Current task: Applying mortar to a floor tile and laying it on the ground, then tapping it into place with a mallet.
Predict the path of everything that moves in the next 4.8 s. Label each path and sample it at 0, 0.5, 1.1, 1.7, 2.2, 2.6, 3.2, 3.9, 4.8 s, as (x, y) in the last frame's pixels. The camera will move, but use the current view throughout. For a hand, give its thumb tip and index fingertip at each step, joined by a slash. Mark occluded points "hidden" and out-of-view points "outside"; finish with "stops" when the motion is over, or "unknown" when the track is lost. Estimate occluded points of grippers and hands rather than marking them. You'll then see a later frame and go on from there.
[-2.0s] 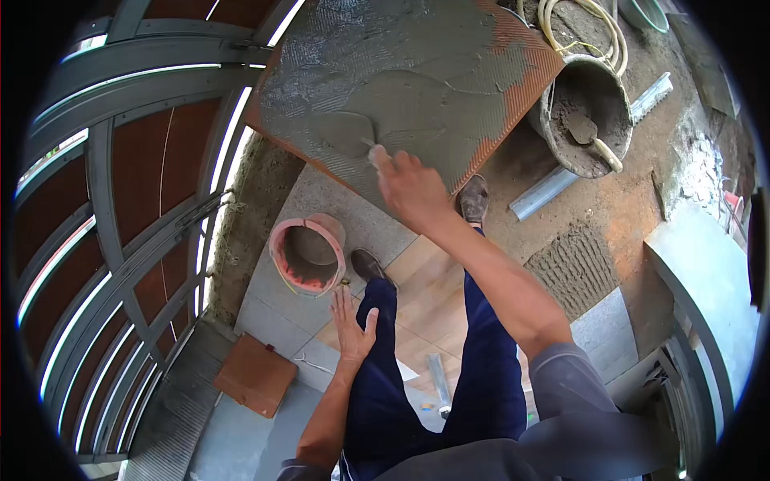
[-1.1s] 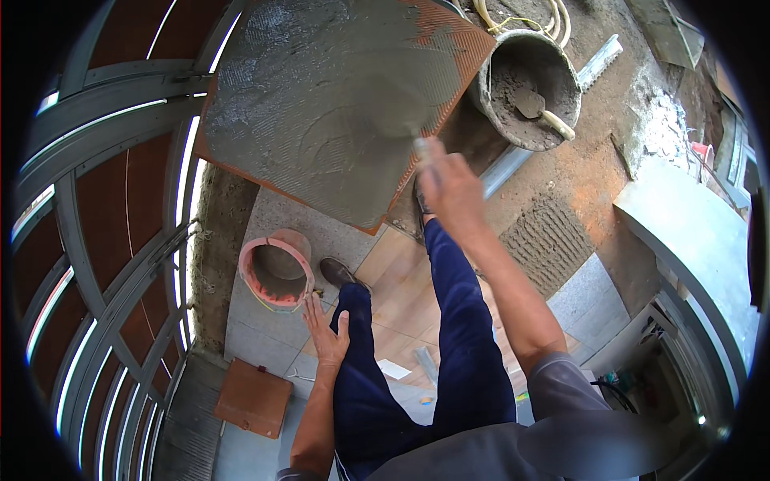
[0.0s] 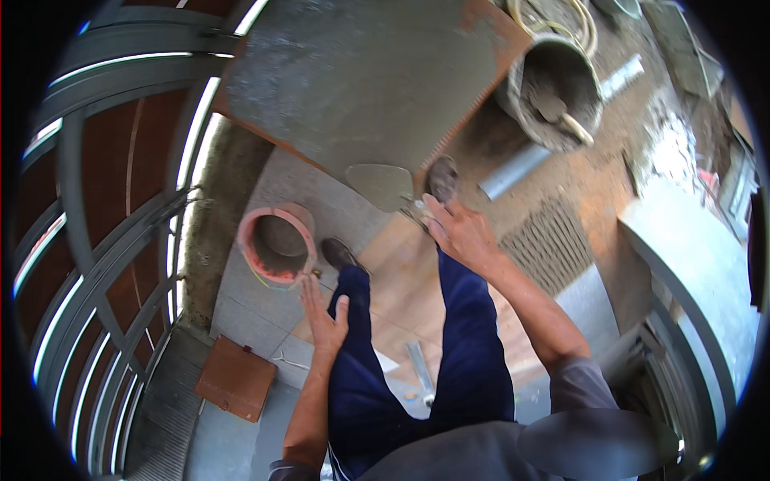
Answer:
steel trowel with broad rounded blade: (392, 194) (297, 67) (529, 42) (374, 1) (531, 50) (504, 37) (539, 48) (406, 38) (516, 59)
right hand: (430, 224)/(429, 199) (325, 93)/(323, 71) (539, 81)/(549, 74) (382, 31)/(391, 21) (524, 80)/(537, 79) (498, 68)/(517, 61) (542, 86)/(552, 84) (422, 75)/(427, 51) (528, 92)/(538, 78)

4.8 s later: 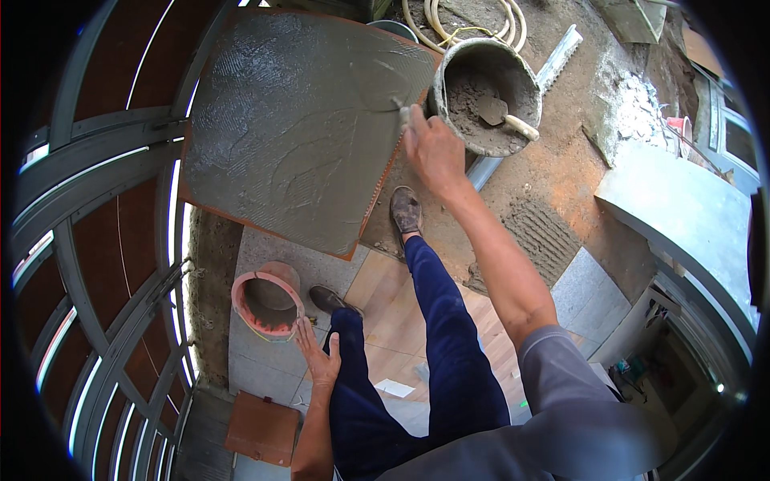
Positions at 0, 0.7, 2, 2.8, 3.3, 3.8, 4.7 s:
steel trowel with broad rounded blade: (387, 100) (306, 102) (279, 253) (213, 233) (174, 218) (206, 112) (291, 169)
left hand: (336, 335)/(304, 318) (331, 342)/(298, 326) (313, 344)/(289, 331) unknown
right hand: (408, 129)/(417, 109) (315, 140)/(329, 118) (305, 242)/(283, 236) (222, 203)/(206, 212) (183, 199)/(173, 201) (224, 131)/(227, 115) (296, 205)/(304, 199)

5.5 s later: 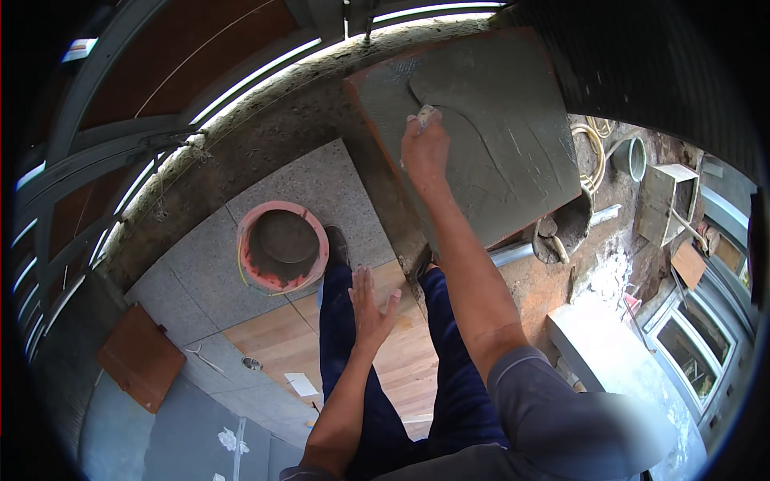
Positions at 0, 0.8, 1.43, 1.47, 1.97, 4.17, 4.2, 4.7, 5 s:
steel trowel with broad rounded blade: (430, 94) (415, 208) (531, 111) (529, 101) (562, 52) (579, 146) (580, 156) (559, 165) (479, 112)
left hand: (397, 293)/(367, 268) (410, 298)/(379, 273) (456, 290)/(427, 269) stops
right hand: (412, 119)/(426, 118) (464, 241)/(458, 214) (564, 140)/(557, 121) (561, 129)/(555, 111) (571, 75)/(572, 70) (572, 164)/(577, 165) (574, 178)/(578, 180) (553, 185)/(553, 187) (483, 138)/(490, 136)

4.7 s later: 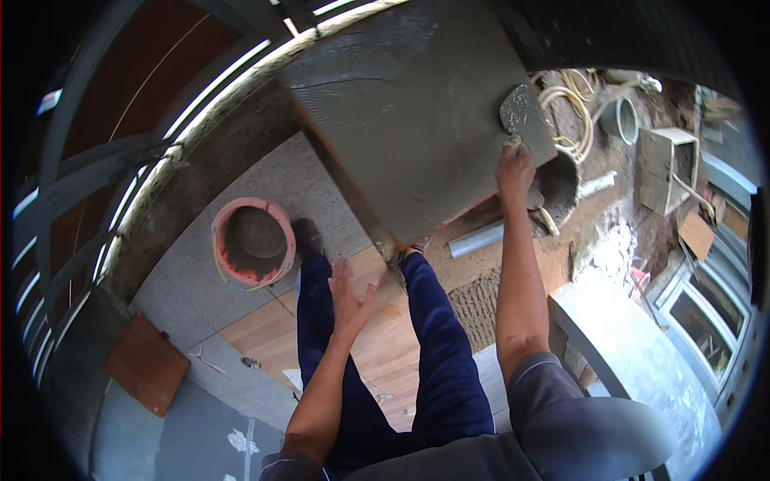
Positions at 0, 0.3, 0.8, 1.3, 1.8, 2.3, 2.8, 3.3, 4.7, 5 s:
steel trowel with broad rounded blade: (515, 120) (407, 70) (381, 194) (385, 106) (465, 220) (535, 133) (439, 118) (496, 78) (359, 219) (295, 243)
right hand: (510, 143)/(512, 147) (406, 98)/(419, 96) (416, 220)/(413, 200) (425, 124)/(424, 110) (509, 236)/(505, 216) (548, 165)/(553, 157) (471, 155)/(483, 144) (518, 105)/(522, 106) (386, 274)/(393, 249) (312, 283)/(313, 265)

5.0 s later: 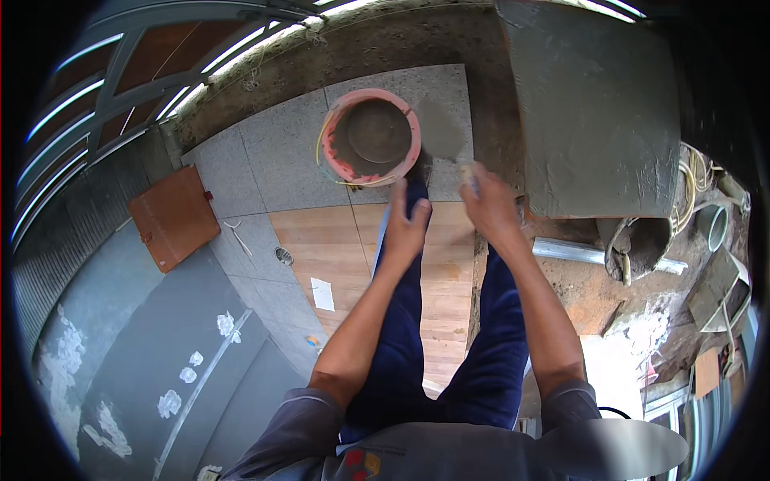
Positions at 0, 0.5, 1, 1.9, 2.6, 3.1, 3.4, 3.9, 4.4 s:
steel trowel with broad rounded blade: (448, 142) (361, 140) (364, 117) (289, 147) (289, 170) hidden hidden hidden hidden
pink mortar bucket: (371, 137) (362, 137) (372, 135) (275, 161) (301, 187) stops
left hand: (425, 201)/(402, 180) (316, 161)/(311, 166) (320, 158)/(322, 159) (236, 172)/(236, 184) (224, 213)/(228, 215) (195, 267)/(195, 245) (152, 196)/(165, 178) outside unknown
right hand: (466, 185)/(471, 170) (357, 156)/(363, 155) (365, 150)/(365, 129) (493, 259)/(507, 235) (509, 375)/(522, 362) (489, 410)/(487, 406) (462, 412)/(455, 410) (423, 397)/(413, 391) (433, 372)/(425, 366)

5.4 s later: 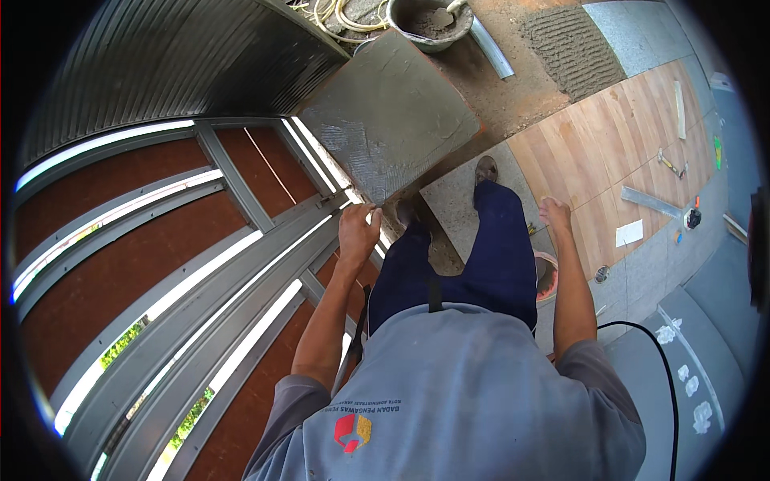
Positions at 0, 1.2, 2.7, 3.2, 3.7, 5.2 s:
large grey speckled floor tile with mortared back: (387, 118) (387, 118) (394, 151) (340, 117) (339, 69) (306, 57)
left hand: (378, 212)/(373, 207) (329, 156)/(337, 153) (292, 185)/(300, 184) (253, 183)/(253, 178) (249, 72)/(250, 70) (242, 67)/(244, 64)
right hand: (543, 197)/(541, 197) (430, 73)/(428, 77) (400, 57)/(408, 67) (390, 37)/(392, 39) (398, 12)/(401, 18) (365, 99)/(366, 96)

